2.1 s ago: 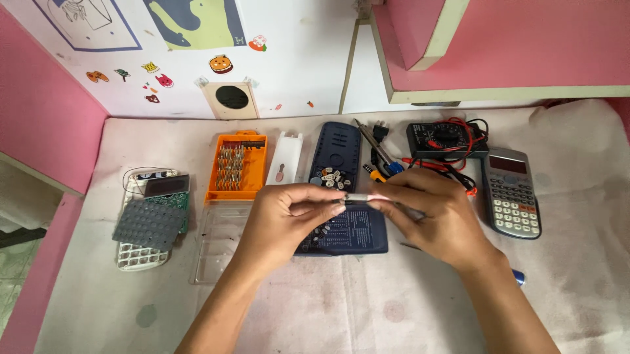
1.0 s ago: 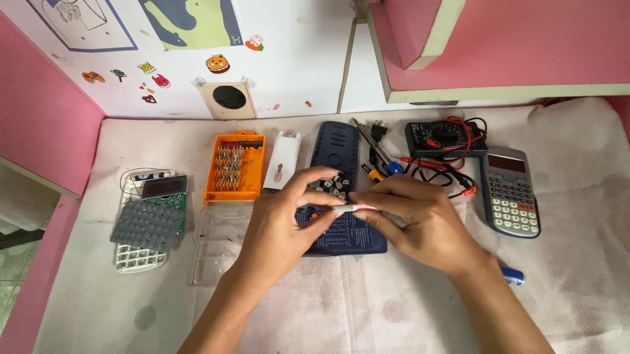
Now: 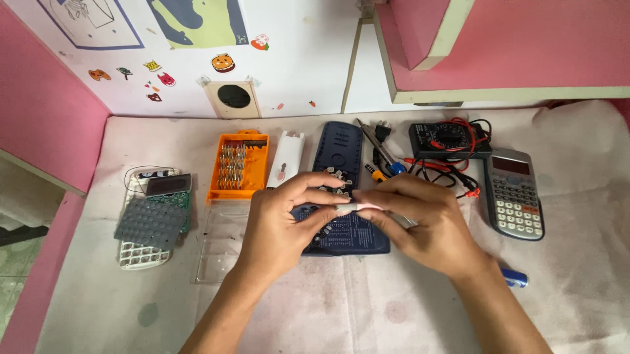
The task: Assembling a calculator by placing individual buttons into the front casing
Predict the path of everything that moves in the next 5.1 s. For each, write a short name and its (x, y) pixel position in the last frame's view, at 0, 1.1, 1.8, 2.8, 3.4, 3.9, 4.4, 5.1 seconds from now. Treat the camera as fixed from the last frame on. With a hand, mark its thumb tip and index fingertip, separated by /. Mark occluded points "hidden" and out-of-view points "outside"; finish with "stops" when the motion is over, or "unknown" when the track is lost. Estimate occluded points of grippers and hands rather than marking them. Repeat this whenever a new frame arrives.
pink and white pen-shaped brush: (366, 206) (400, 196) (406, 196) (405, 206) (407, 212) (404, 208) (414, 209) (416, 211)
small gray calculator button: hidden (352, 205) (354, 216) (356, 225) stops
left hand: (341, 210)/(341, 181) (348, 210)/(348, 199) (347, 218)/(355, 208) (345, 225)/(358, 218) (348, 226)/(358, 217) (349, 228)/(355, 216) (347, 219)/(358, 212) (351, 221)/(360, 215)
right hand: (365, 206)/(355, 194) (361, 210)/(354, 201) (356, 221)/(354, 208) (358, 228)/(356, 218) stops

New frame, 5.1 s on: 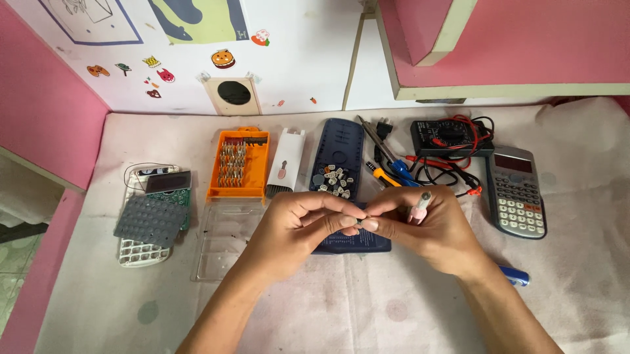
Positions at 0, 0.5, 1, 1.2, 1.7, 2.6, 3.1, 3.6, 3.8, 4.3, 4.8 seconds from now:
pink and white pen-shaped brush: (419, 208) (418, 211) (417, 211) (400, 194) (376, 202) (365, 203) (376, 192) (364, 200) (362, 200) (358, 200) (371, 196)
small gray calculator button: (359, 223) (360, 226) (361, 225) (357, 202) (342, 197) (338, 193) (335, 191) hidden hidden hidden (334, 192)
left hand: (353, 219)/(363, 212) (356, 223)/(363, 218) (356, 222)/(363, 215) (344, 210)/(356, 198) (342, 205)/(346, 189) (336, 208)/(339, 197) (333, 202)/(335, 187) (334, 207)/(339, 193) (333, 208)/(338, 195) (333, 208)/(339, 195) (331, 205)/(337, 190)
right hand: (360, 225)/(359, 216) (361, 229)/(359, 218) (362, 226)/(362, 217) (369, 209)/(361, 203) (371, 210)/(356, 195) (364, 207)/(351, 196) (374, 198)/(365, 187) (360, 204)/(348, 194) (359, 203)/(347, 195) (358, 200)/(350, 194) (366, 196)/(357, 189)

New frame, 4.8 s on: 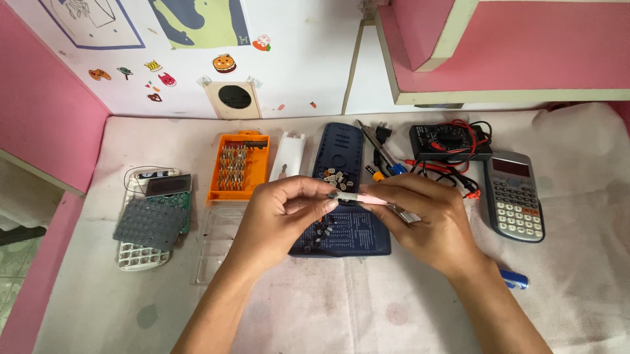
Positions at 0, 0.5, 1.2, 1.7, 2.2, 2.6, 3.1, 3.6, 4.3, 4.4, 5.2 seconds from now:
pink and white pen-shaped brush: (370, 200) (359, 200) (388, 183) (371, 206) (343, 221) (345, 226) (379, 192) (371, 195) (356, 211) (360, 208) (367, 207)
small orange calculator button: hidden hidden (317, 217) (317, 217) (325, 212) (333, 207) (343, 202) (331, 196) hidden hidden (331, 208)
left hand: (330, 209)/(336, 194) (331, 204)/(336, 194) (320, 177)/(332, 163) (290, 229)/(292, 223) (299, 220)/(298, 219) (307, 223)/(309, 224) (347, 210)/(348, 190) (335, 200)/(336, 190) (336, 216)/(340, 205) stops
right hand: (365, 200)/(356, 192) (359, 203)/(351, 194) (385, 185)/(379, 174) (352, 207)/(345, 199) (339, 230)/(331, 224) (346, 229)/(335, 220) (347, 202)/(341, 207) (370, 202)/(355, 189) (359, 213)/(343, 202) (358, 214)/(343, 202) (363, 212)/(352, 202)

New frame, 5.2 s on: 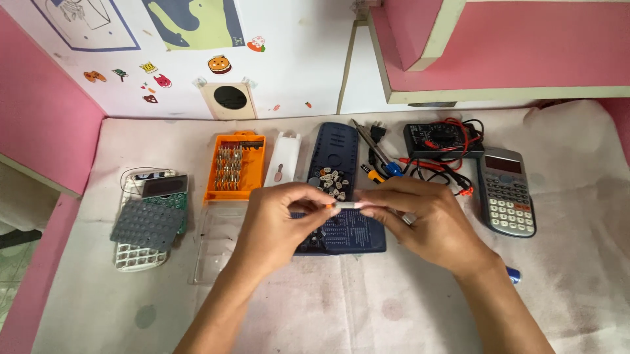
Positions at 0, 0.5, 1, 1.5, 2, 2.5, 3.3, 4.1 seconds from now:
pink and white pen-shaped brush: (365, 205) (374, 194) (375, 193) (364, 203) (357, 205) (357, 207) (360, 205) (375, 191)
small orange calculator button: (330, 206) (323, 195) hidden hidden hidden hidden hidden (317, 193)
left hand: (333, 213)/(337, 202) (328, 204)/(333, 189) (333, 202)/(333, 176) (337, 208)/(332, 177) (335, 210)/(335, 180) (329, 212)/(336, 188) (325, 212)/(334, 183) (315, 199)/(318, 182)
right hand: (362, 209)/(350, 199) (376, 195)/(364, 187) (374, 196)/(361, 185) (363, 205)/(347, 193) (355, 208)/(345, 200) (357, 209)/(347, 202) (358, 208)/(347, 200) (378, 196)/(368, 187)

